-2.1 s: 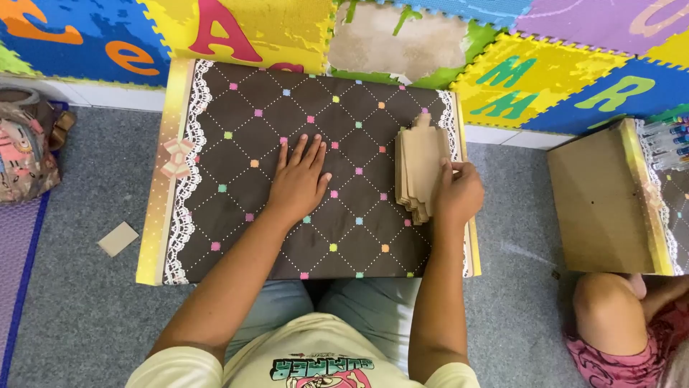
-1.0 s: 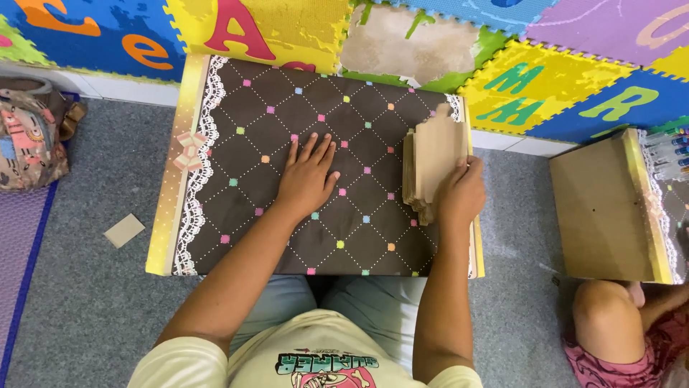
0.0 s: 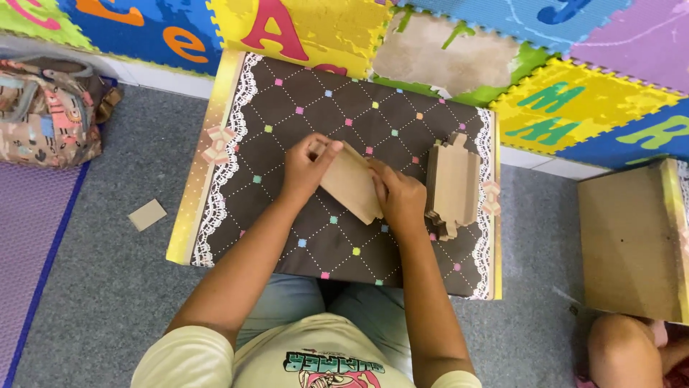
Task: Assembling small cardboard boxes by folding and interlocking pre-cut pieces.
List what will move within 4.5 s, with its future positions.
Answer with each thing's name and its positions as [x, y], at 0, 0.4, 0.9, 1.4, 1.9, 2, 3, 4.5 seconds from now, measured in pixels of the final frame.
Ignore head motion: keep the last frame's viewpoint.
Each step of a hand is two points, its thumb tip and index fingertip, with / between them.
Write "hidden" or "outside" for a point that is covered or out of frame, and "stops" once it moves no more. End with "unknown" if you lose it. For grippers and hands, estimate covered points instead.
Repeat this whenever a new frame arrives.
brown cardboard box blank: [350, 181] [351, 168] [355, 168] [357, 157] [356, 148] [351, 162] [352, 191] [347, 184]
left hand: [338, 144]/[330, 145] [309, 131]/[309, 148] [321, 127]/[328, 143] [316, 129]/[323, 131] [346, 155]/[342, 158] [339, 164]/[341, 162] [341, 197]/[345, 189] [339, 196]/[346, 177]
right hand: [374, 174]/[372, 167] [371, 181]/[376, 167] [380, 177]/[380, 172] [380, 169]/[385, 162] [371, 174]/[398, 150] [384, 176]/[420, 147] [365, 187]/[362, 182] [362, 203]/[354, 179]

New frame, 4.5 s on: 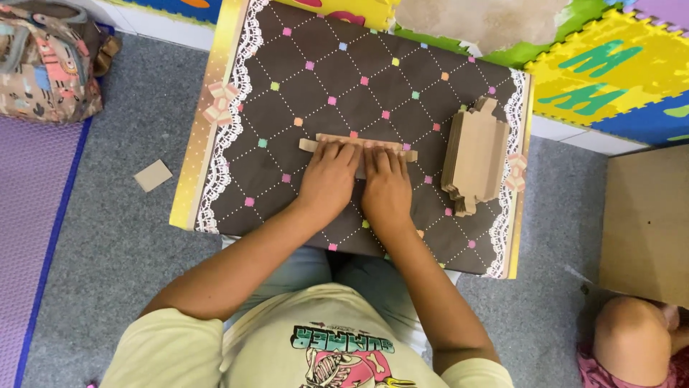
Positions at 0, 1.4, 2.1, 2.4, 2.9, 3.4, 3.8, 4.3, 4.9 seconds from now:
brown cardboard box blank: [360, 154] [363, 163] [358, 166] [353, 163] [360, 158] [360, 148] [354, 166] [349, 177] [356, 176]
left hand: [351, 167]/[359, 146] [341, 154]/[349, 153] [346, 157]/[350, 140] [341, 145]/[340, 144] [334, 151]/[346, 146] [359, 163]/[337, 165] [340, 158]/[338, 153] [345, 165]/[350, 156] [345, 180]/[347, 177]
right hand: [375, 175]/[367, 148] [386, 160]/[384, 160] [383, 171]/[372, 145] [381, 173]/[372, 152] [363, 181]/[368, 153] [360, 174]/[369, 175] [370, 177]/[363, 165] [373, 174]/[369, 147] [366, 173]/[370, 170]

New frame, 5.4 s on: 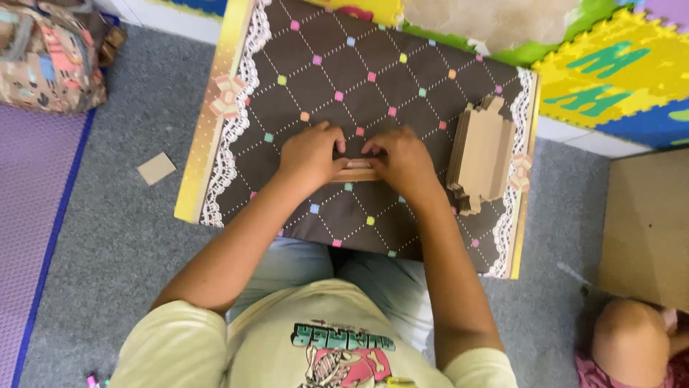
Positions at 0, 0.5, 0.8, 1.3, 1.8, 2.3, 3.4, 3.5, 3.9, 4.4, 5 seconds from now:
brown cardboard box blank: [356, 170] [352, 171] [357, 163] [356, 164] [360, 164] [370, 121] [374, 138] [373, 139] [372, 140] [367, 140] [377, 140]
left hand: [346, 166]/[338, 154] [331, 165]/[334, 159] [334, 153]/[338, 155] [333, 173]/[337, 168] [344, 166]/[342, 163] [381, 144]/[341, 99] [381, 146]/[381, 136] [379, 145]/[382, 139] [370, 144]/[383, 142] [367, 148]/[378, 130] [375, 141]/[389, 125]
right hand: [370, 164]/[368, 152] [369, 169]/[368, 160] [372, 163]/[376, 162] [375, 168]/[370, 168] [373, 166]/[372, 158] [389, 146]/[390, 134] [376, 161]/[385, 156] [373, 162]/[382, 157] [373, 163]/[381, 156] [372, 163]/[378, 152] [374, 161]/[390, 147]

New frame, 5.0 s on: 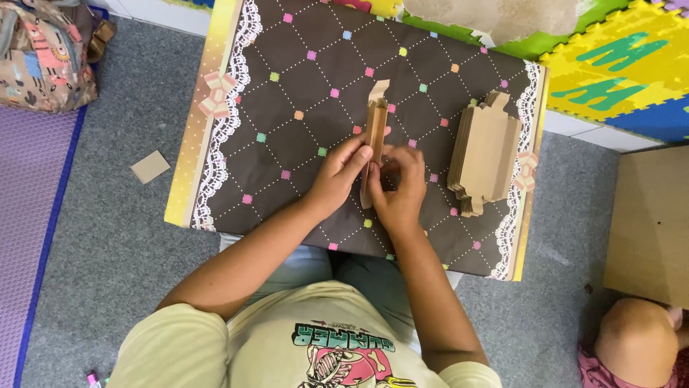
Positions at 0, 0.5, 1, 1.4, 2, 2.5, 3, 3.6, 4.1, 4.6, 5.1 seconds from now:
brown cardboard box blank: [374, 143] [385, 164] [366, 143] [377, 153] [388, 177] [386, 181] [382, 182] stops
left hand: [370, 145]/[386, 127] [383, 161]/[394, 161] [363, 134]/[383, 132] [371, 143]/[388, 147] [384, 167]/[402, 164] [384, 171]/[402, 172] [383, 170]/[401, 176] [382, 167]/[395, 176] [385, 175]/[398, 175] [392, 173]/[402, 177] [391, 175]/[402, 163]
right hand: [371, 165]/[388, 151] [390, 159]/[399, 137] [352, 183]/[355, 176] [379, 171]/[376, 164] [403, 161]/[428, 144] [428, 161]/[432, 153] [423, 159]/[418, 150] [427, 160]/[413, 152] [407, 151]/[410, 144] [411, 155]/[414, 152] [418, 157]/[414, 150]

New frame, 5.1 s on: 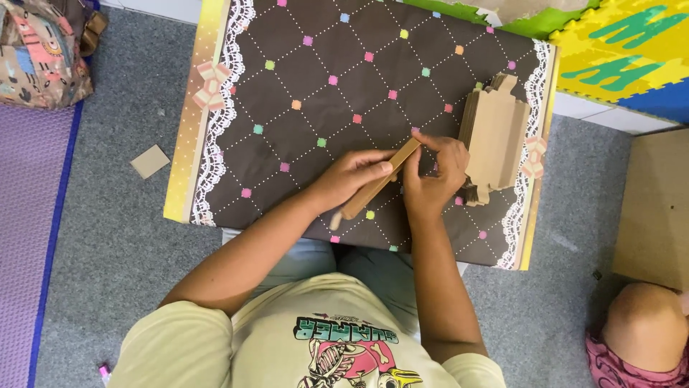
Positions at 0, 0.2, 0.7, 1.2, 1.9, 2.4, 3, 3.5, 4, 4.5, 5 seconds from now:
brown cardboard box blank: [382, 178] [363, 171] [354, 127] [389, 171] [383, 175] [376, 175] [376, 173] [375, 178] [385, 168] [381, 144] [352, 129]
left hand: [392, 165]/[404, 153] [379, 146]/[402, 126] [339, 120]/[372, 126] [386, 159]/[403, 171] [389, 164]/[394, 185] [387, 170]/[403, 158] [378, 150]/[402, 155] [388, 160]/[401, 159] [382, 158]/[392, 122] [350, 176]/[362, 115] [316, 114]/[322, 95]
right hand: [420, 146]/[416, 138] [411, 144]/[407, 139] [360, 164]/[375, 173] [401, 147]/[428, 135] [424, 147]/[429, 119] [412, 146]/[407, 142] [402, 147]/[404, 138] [403, 142]/[406, 142] [425, 145]/[429, 135] [414, 150]/[411, 142] [382, 159]/[395, 144]

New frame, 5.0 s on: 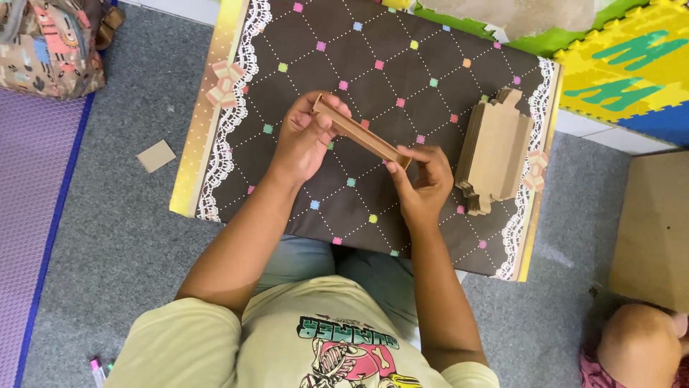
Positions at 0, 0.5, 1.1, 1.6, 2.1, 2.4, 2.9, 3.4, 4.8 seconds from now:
brown cardboard box blank: [362, 133] [349, 132] [342, 144] [383, 101] [373, 111] [342, 130] [340, 136] [346, 129] [359, 126]
left hand: [328, 116]/[334, 98] [310, 100]/[316, 74] [334, 97]/[336, 88] [383, 157]/[389, 142] [376, 151]/[384, 139] [322, 96]/[345, 88] [314, 93]/[333, 95] [307, 93]/[336, 80] [343, 114]/[351, 102]
right hand: [389, 163]/[403, 149] [365, 178]/[387, 161] [346, 193]/[352, 191] [377, 163]/[383, 159] [367, 173]/[375, 169] [355, 186]/[364, 180] [353, 187]/[363, 184] [377, 163]/[396, 138] [382, 155]/[394, 146]

